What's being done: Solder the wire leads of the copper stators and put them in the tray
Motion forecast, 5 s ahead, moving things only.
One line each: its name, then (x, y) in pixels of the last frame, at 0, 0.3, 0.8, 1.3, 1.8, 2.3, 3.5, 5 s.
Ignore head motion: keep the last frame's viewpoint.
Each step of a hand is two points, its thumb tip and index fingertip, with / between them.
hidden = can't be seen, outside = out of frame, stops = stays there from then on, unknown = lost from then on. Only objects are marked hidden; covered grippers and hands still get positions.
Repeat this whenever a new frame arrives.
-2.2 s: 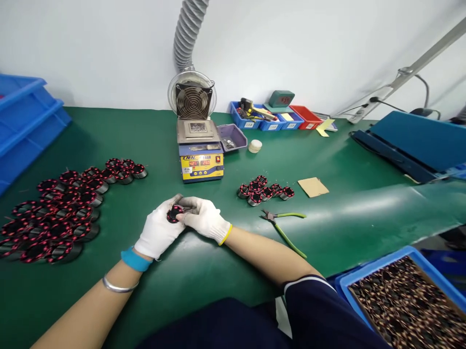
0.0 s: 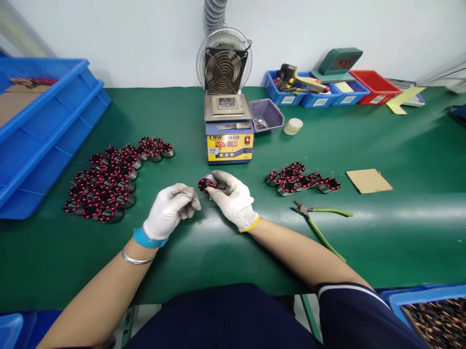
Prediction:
black ring stator with red windings: (207, 184) (208, 184) (207, 184) (216, 169) (240, 76) (233, 82) (201, 162) (237, 92)
left hand: (195, 191)/(191, 199) (199, 192)/(194, 196) (181, 190)/(181, 194) (174, 179)/(175, 181) (196, 181)/(190, 170) (197, 181)/(193, 171) (202, 192)/(186, 164) (204, 190)/(194, 168)
right hand: (206, 187)/(210, 172) (208, 187)/(212, 171) (208, 189)/(211, 172) (215, 171)/(221, 155) (240, 88)/(240, 69) (236, 94)/(231, 81) (191, 168)/(194, 165) (234, 92)/(238, 84)

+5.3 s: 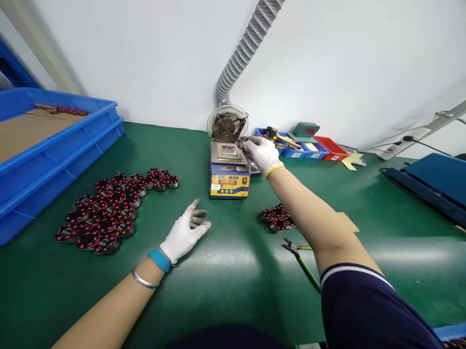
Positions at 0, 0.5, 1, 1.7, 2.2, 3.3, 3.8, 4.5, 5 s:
black ring stator with red windings: (242, 144) (257, 212) stops
black ring stator with red windings: (173, 181) (173, 181) (187, 199) (211, 226) (215, 228) (222, 219) (230, 204) (232, 135) (229, 137)
left hand: (209, 223)/(198, 201) (191, 204)/(179, 189) (195, 198)/(189, 198) (220, 231)/(217, 212) (224, 236)/(217, 236) (212, 225)/(207, 233) (205, 216)/(203, 219) (212, 219)/(214, 219) (210, 213)/(208, 207)
right hand: (244, 144)/(245, 141) (259, 208)/(260, 208) (210, 233)/(212, 212) (213, 232)/(214, 217) (218, 231)/(220, 215) (223, 224)/(225, 209) (230, 203)/(233, 192) (232, 146)/(230, 136) (227, 143)/(227, 135)

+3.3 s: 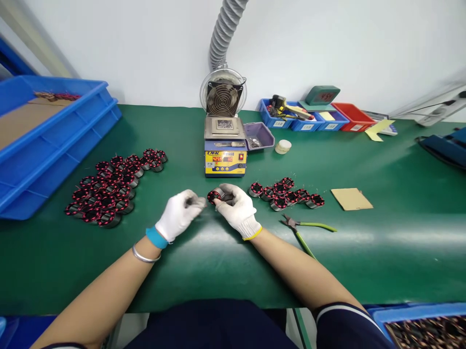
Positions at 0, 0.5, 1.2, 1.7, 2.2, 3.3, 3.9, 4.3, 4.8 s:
black ring stator with red windings: (215, 196) (221, 180) (224, 105) (218, 106) (183, 180) (231, 119) (232, 117) (241, 149) (251, 189)
left hand: (200, 200)/(197, 208) (193, 192)/(194, 195) (204, 196)/(207, 196) (202, 190)/(203, 185) (190, 187)/(184, 173) (207, 198)/(197, 176) (207, 197)/(198, 176) (206, 195)/(197, 176) (177, 163)/(167, 148)
right hand: (214, 200)/(218, 186) (220, 179)/(225, 168) (226, 119)/(224, 108) (217, 115)/(218, 105) (178, 182)/(182, 179) (229, 122)/(232, 114) (230, 119)/(234, 112) unknown

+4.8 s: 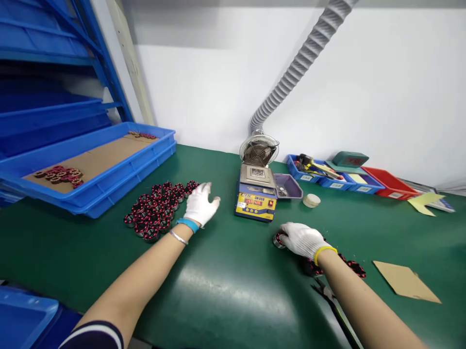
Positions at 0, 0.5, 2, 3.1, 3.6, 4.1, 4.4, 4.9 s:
black ring stator with red windings: hidden (205, 201) (238, 270) (260, 260) (264, 262) (264, 263) (267, 264) (266, 257)
left hand: (216, 198)/(210, 184) (213, 207)/(206, 200) (250, 284)/(238, 263) (253, 267)/(259, 246) (247, 265)/(242, 272) (252, 251)/(243, 262) (266, 264)/(253, 275) (251, 254)/(252, 264)
right hand: (282, 234)/(282, 237) (232, 265)/(227, 249) (260, 261)/(255, 253) (261, 268)/(262, 248) (265, 265)/(267, 247) (266, 266)/(268, 249) (266, 268)/(268, 250) (270, 258)/(272, 243)

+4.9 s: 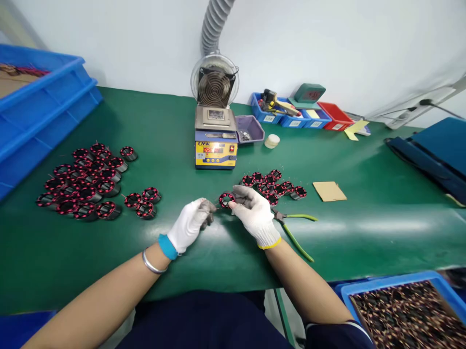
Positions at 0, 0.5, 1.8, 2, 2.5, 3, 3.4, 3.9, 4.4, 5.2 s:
black ring stator with red windings: (226, 201) (220, 93) (193, 174) (198, 183) (223, 101) (222, 102) (223, 101) (235, 145) (247, 190) (252, 193)
black ring stator with red windings: (151, 196) (151, 196) (151, 196) (151, 196) (151, 196) (151, 196) (151, 196) (151, 196) (173, 199) (204, 204)
left hand: (208, 202)/(214, 210) (222, 210)/(220, 210) (205, 190)/(195, 173) (203, 190)/(193, 174) (218, 205)/(212, 181) (217, 204)/(213, 183) (217, 204)/(212, 183) (216, 204)/(212, 183) (181, 198)/(164, 185) (208, 207)/(207, 186)
right hand: (228, 201)/(232, 187) (222, 102)/(220, 89) (189, 176)/(194, 161) (188, 183)/(190, 180) (217, 103)/(222, 97) stops

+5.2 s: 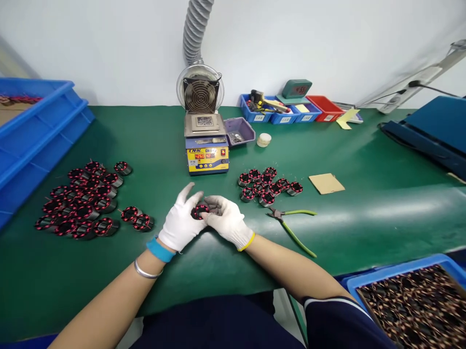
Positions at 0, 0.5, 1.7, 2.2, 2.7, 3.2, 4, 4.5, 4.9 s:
black ring stator with red windings: (200, 210) (200, 212) (207, 202) (208, 201) (207, 202) (211, 119) (207, 105) (190, 187) (197, 186)
left hand: (203, 213)/(201, 192) (199, 216)/(200, 199) (208, 212)/(200, 225) (206, 210)/(203, 216) (196, 202)/(195, 211) (209, 212)/(211, 213) (210, 208)/(211, 201) (196, 198)/(182, 179) (206, 205)/(185, 179)
right hand: (201, 214)/(202, 201) (203, 216)/(202, 201) (207, 206)/(211, 192) (207, 207)/(213, 190) (205, 207)/(211, 190) (208, 124)/(213, 109) (207, 116)/(209, 100) (183, 185)/(190, 172) (188, 182)/(196, 179)

